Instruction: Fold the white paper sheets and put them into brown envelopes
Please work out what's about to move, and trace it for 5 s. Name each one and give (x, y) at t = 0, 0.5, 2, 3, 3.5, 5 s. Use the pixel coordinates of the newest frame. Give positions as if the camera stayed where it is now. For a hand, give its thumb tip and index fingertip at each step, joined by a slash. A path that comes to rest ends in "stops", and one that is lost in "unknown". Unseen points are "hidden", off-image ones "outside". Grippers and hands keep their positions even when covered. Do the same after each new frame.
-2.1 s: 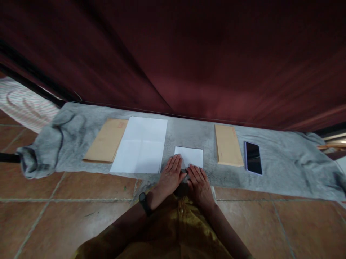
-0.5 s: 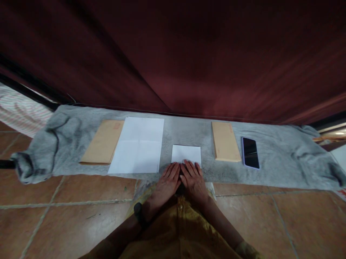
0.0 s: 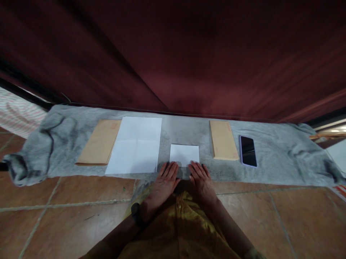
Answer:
left hand: (179, 179)/(179, 167) (176, 178)/(175, 166) (186, 182)/(184, 164) (178, 177)/(176, 162) (175, 153)/(177, 144) (174, 153)/(174, 152)
right hand: (191, 177)/(188, 167) (195, 178)/(193, 166) (186, 160)/(183, 150) (194, 161)/(194, 151) (194, 160)/(194, 151) (196, 160)/(197, 149)

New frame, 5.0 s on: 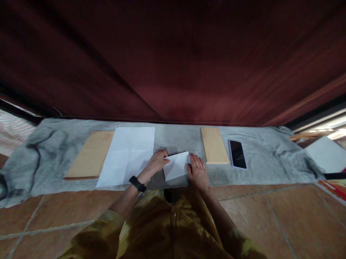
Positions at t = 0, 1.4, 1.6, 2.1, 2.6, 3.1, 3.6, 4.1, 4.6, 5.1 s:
folded white paper: (177, 165) (176, 154) (177, 154) (177, 154) (179, 158) stops
left hand: (168, 161)/(167, 160) (174, 163)/(171, 165) (174, 163)/(170, 166) (164, 156)/(168, 161) (174, 163)/(174, 163) (175, 161)/(173, 163) (170, 154)/(168, 159) (169, 154)/(169, 156) (172, 166)/(169, 159) (172, 170)/(173, 170)
right hand: (189, 166)/(190, 155) (186, 164)/(184, 161) (185, 165)/(183, 163) (185, 165)/(184, 164) (178, 174)/(178, 173) (181, 172)/(179, 176) (176, 177)/(172, 182) (174, 182)/(169, 171) (176, 184)/(171, 172) (178, 183)/(173, 172)

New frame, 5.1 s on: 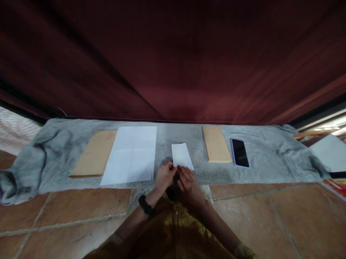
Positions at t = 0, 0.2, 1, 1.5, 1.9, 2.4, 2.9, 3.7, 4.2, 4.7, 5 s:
folded white paper: (182, 157) (180, 155) (188, 160) (191, 161) stops
brown envelope: (95, 153) (95, 153) (95, 153) (95, 153) (95, 153) (95, 153) (95, 153) (97, 153) (92, 153) (80, 147) (126, 158)
left hand: (175, 168)/(175, 169) (175, 165)/(173, 169) (176, 165)/(179, 169) (180, 167)/(179, 165) (181, 166)/(180, 164) (181, 169)/(185, 161) (181, 169)/(183, 159) (99, 163)/(75, 161) (80, 164)/(73, 166) (97, 161)/(92, 161) (147, 165)/(141, 164)
right hand: (180, 182)/(175, 171) (191, 174)/(190, 163) (196, 165)/(197, 164) (197, 171)/(195, 174) (189, 169)/(185, 160) (187, 170)/(183, 159) (194, 172)/(196, 161) (188, 174)/(185, 163) stops

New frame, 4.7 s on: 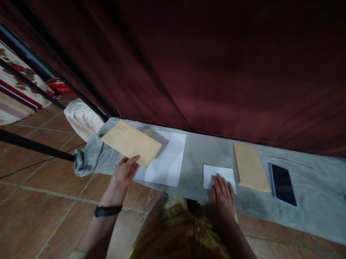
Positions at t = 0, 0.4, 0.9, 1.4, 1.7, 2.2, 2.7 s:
brown envelope: (131, 142) (162, 159) (175, 166) (179, 170) (179, 170) (176, 177) (177, 178)
left hand: (139, 157)/(136, 155) (177, 170)/(172, 168) unknown
right hand: (214, 190)/(213, 177) (213, 189)/(214, 176) (199, 176)/(196, 174) (195, 179)/(191, 178) (195, 179)/(192, 179) (195, 184)/(191, 184) (202, 179)/(202, 177)

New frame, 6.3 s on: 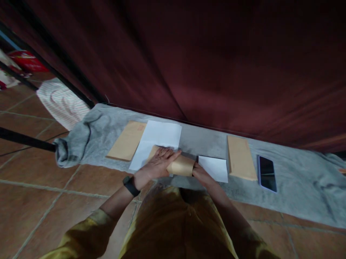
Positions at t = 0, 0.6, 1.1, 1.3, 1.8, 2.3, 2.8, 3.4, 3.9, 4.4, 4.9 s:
folded white paper: (213, 169) (213, 169) (213, 169) (213, 169) (213, 169) (213, 169) (212, 167) (210, 166) (209, 167) (212, 169) (216, 177)
left hand: (169, 172)/(180, 152) (167, 168)/(176, 147) (167, 171)/(176, 148) (167, 170)/(176, 148) (167, 169)/(176, 148) (166, 168)/(175, 147) (173, 167)/(179, 147) (202, 191)/(211, 178) (205, 193)/(211, 179) (206, 195)/(213, 181) (211, 175)/(209, 174)
right hand: (185, 160)/(182, 160) (197, 168)/(193, 162) (193, 175)/(190, 164) (201, 174)/(198, 165) (214, 179)/(210, 170) (190, 175)/(189, 166) (204, 179)/(204, 168) (216, 181)/(214, 171) (206, 162)/(205, 156) (215, 164)/(210, 161) (222, 169)/(217, 168)

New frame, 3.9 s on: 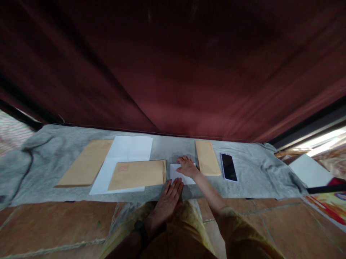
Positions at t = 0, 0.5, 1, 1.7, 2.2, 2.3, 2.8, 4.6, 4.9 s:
folded white paper: (183, 173) (185, 174) (186, 181) (179, 170) (182, 177) (185, 179) (186, 177) (177, 173) (176, 174)
left hand: (180, 200)/(184, 185) (180, 202)/(185, 186) (178, 179)/(178, 179) (173, 176)/(171, 172) (173, 179)/(171, 180) (173, 179)/(172, 183) (157, 188)/(156, 160) (150, 188)/(157, 160) (150, 187)/(158, 160)
right hand: (178, 169)/(177, 163) (185, 168)/(181, 167) (188, 172)/(184, 172) (192, 176)/(190, 177) (195, 182)/(192, 183) (196, 184)/(192, 183) (194, 178)/(191, 180) (183, 174)/(184, 177) (181, 172)/(180, 176)

